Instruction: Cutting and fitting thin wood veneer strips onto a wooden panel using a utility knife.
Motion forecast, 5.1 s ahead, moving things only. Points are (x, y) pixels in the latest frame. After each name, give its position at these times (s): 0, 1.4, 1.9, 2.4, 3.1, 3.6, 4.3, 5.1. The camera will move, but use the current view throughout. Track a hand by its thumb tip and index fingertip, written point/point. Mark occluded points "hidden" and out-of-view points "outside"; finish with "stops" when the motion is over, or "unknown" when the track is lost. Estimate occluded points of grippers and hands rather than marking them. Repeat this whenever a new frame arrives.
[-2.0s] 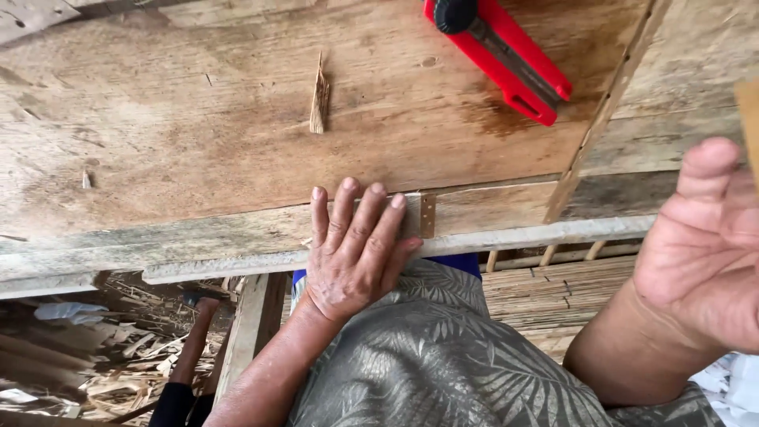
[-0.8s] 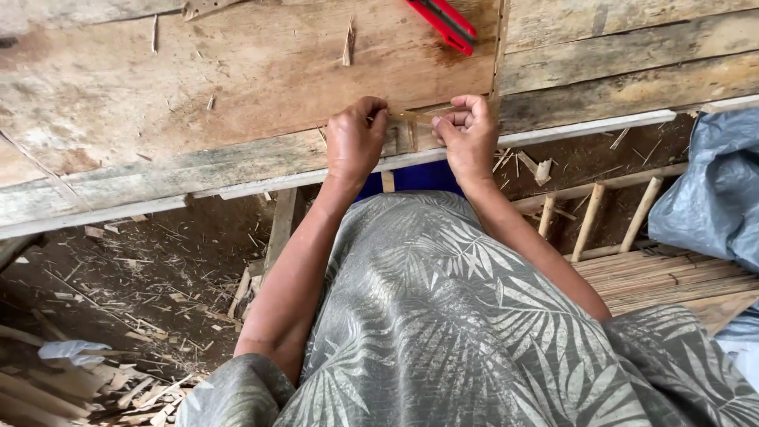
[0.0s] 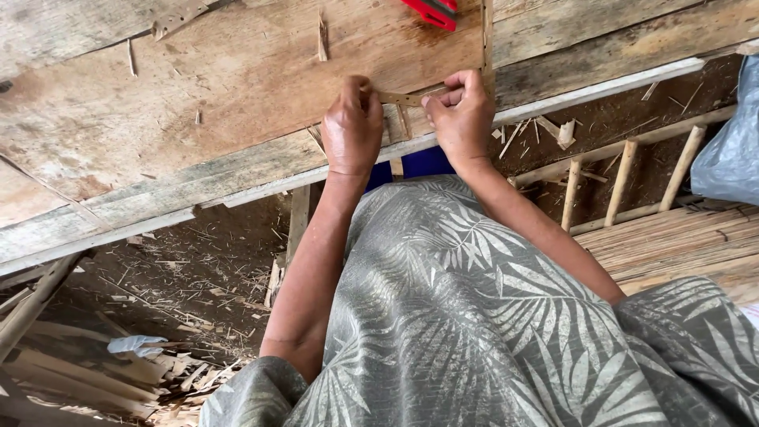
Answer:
left hand: (368, 91)/(367, 89) (393, 141)/(378, 96) (397, 149)/(371, 98) (387, 142)/(369, 97) (428, 161)/(402, 105) (422, 166)/(407, 110) (335, 181)/(304, 151) (337, 159)/(300, 141)
right hand: (424, 97)/(445, 86) (392, 164)/(406, 112) (421, 143)/(427, 103) (417, 147)/(418, 107) (454, 132)/(467, 88) (457, 130)/(475, 89) (418, 159)/(419, 131) (436, 156)/(432, 142)

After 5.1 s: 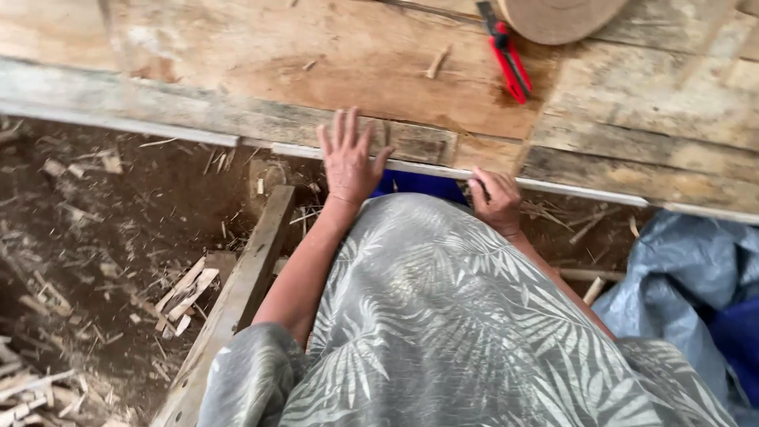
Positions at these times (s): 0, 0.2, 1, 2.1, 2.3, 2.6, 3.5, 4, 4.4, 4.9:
left hand: (393, 150)/(374, 121) (393, 151)/(373, 130) (364, 142)/(358, 119) (161, 121)/(127, 106) (159, 121)/(126, 107) (160, 119)/(120, 96) (151, 98)/(162, 104) (208, 88)/(201, 49) (220, 98)/(220, 78) (240, 99)/(244, 77)
right hand: (469, 182)/(472, 169) (466, 179)/(469, 169) (449, 166)/(445, 151) (397, 166)/(398, 150) (397, 161)/(399, 148) (396, 162)/(402, 145) (394, 166)/(407, 146) unknown

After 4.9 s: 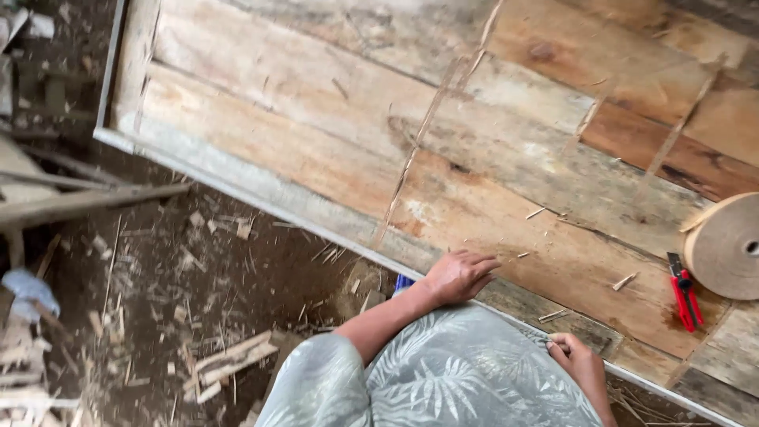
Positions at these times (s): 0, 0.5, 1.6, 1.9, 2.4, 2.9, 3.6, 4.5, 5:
large roll of brown paper tape: (729, 247) (729, 247) (729, 247) (729, 247) (729, 247) (729, 247) (729, 247) (727, 249) outside
left hand: (495, 279)/(501, 264) (509, 292)/(513, 275) (425, 143)/(420, 136) (408, 69)/(398, 62) outside (296, 139)/(282, 123) (349, 19)/(341, 38) (658, 264)/(653, 237) (738, 240)/(702, 222)
right hand: (550, 347)/(550, 347) (547, 333)/(540, 340) (527, 290)/(523, 286) (522, 238)/(519, 236) (502, 169)/(497, 168) (448, 141)/(446, 137) (750, 246)/outside outside outside

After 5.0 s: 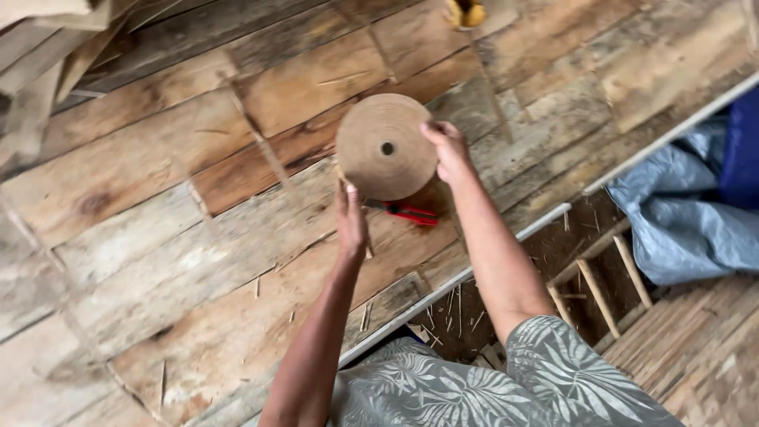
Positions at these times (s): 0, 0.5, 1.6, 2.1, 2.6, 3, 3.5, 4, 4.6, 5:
large roll of brown paper tape: (387, 147) (310, 217) (231, 255) (236, 228) (254, 218) (257, 215) (248, 222) stops
pile of wood veneer offcuts: (47, 42) (47, 42) (47, 42) (47, 42) (47, 42) (47, 42) (47, 42) outside outside outside
left hand: (350, 183)/(339, 179) (204, 249)/(247, 215) (149, 329)/(162, 299) (189, 301)/(187, 289) (125, 306)/(135, 294) (103, 321)/(110, 308) outside outside outside outside
right hand: (421, 125)/(428, 124) (341, 175)/(349, 163) (233, 207)/(240, 198) (237, 190)/(244, 184) (260, 178)/(263, 167) (243, 181)/(239, 167) (66, 323)/(54, 309) outside outside outside

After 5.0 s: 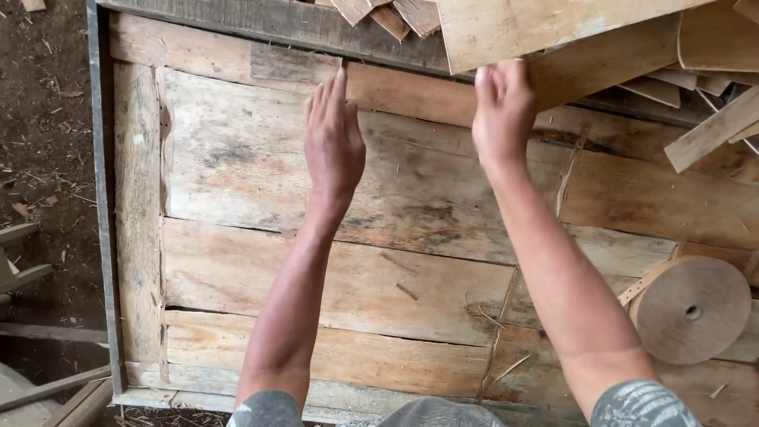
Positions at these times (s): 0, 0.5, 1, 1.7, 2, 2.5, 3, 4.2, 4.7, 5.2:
left hand: (358, 103)/(342, 72) (409, 148)/(396, 106) (428, 152)/(435, 117) (434, 145)/(434, 128) (435, 149)/(433, 127) (432, 140)/(430, 124) (434, 138)/(432, 125) (434, 113)/(430, 117) (434, 106)/(423, 123) (428, 104)/(423, 115)
right hand: (482, 79)/(491, 81) (453, 147)/(458, 118) (476, 130)/(481, 122) (485, 129)/(487, 126) (490, 129)/(491, 127) (493, 129)/(492, 129) (491, 129)/(489, 132) (494, 129)/(498, 134) (499, 152)/(514, 137) (499, 158)/(512, 137)

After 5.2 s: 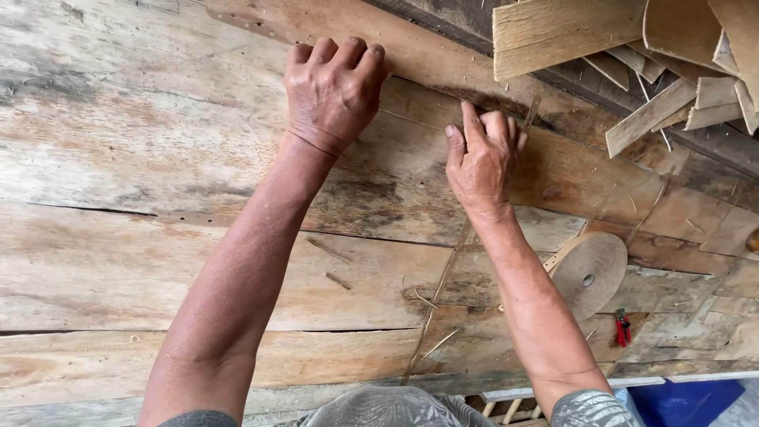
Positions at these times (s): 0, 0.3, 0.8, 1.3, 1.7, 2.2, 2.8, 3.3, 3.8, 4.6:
left hand: (377, 46)/(369, 62) (369, 52)/(363, 67) (375, 57)/(364, 53) (371, 57)/(367, 56) (367, 50)/(372, 51) (372, 50)/(374, 46) (374, 61)/(374, 59) (364, 80)/(379, 79) (384, 61)/(373, 77) (407, 72)/(408, 18)
right hand: (447, 128)/(464, 103) (445, 126)/(460, 103) (455, 91)/(458, 95) (456, 88)/(456, 87) (450, 92)/(453, 90) (458, 85)/(460, 102) (441, 87)/(450, 91) (442, 84)/(453, 94) (440, 88)/(454, 94) (444, 94)/(456, 58)

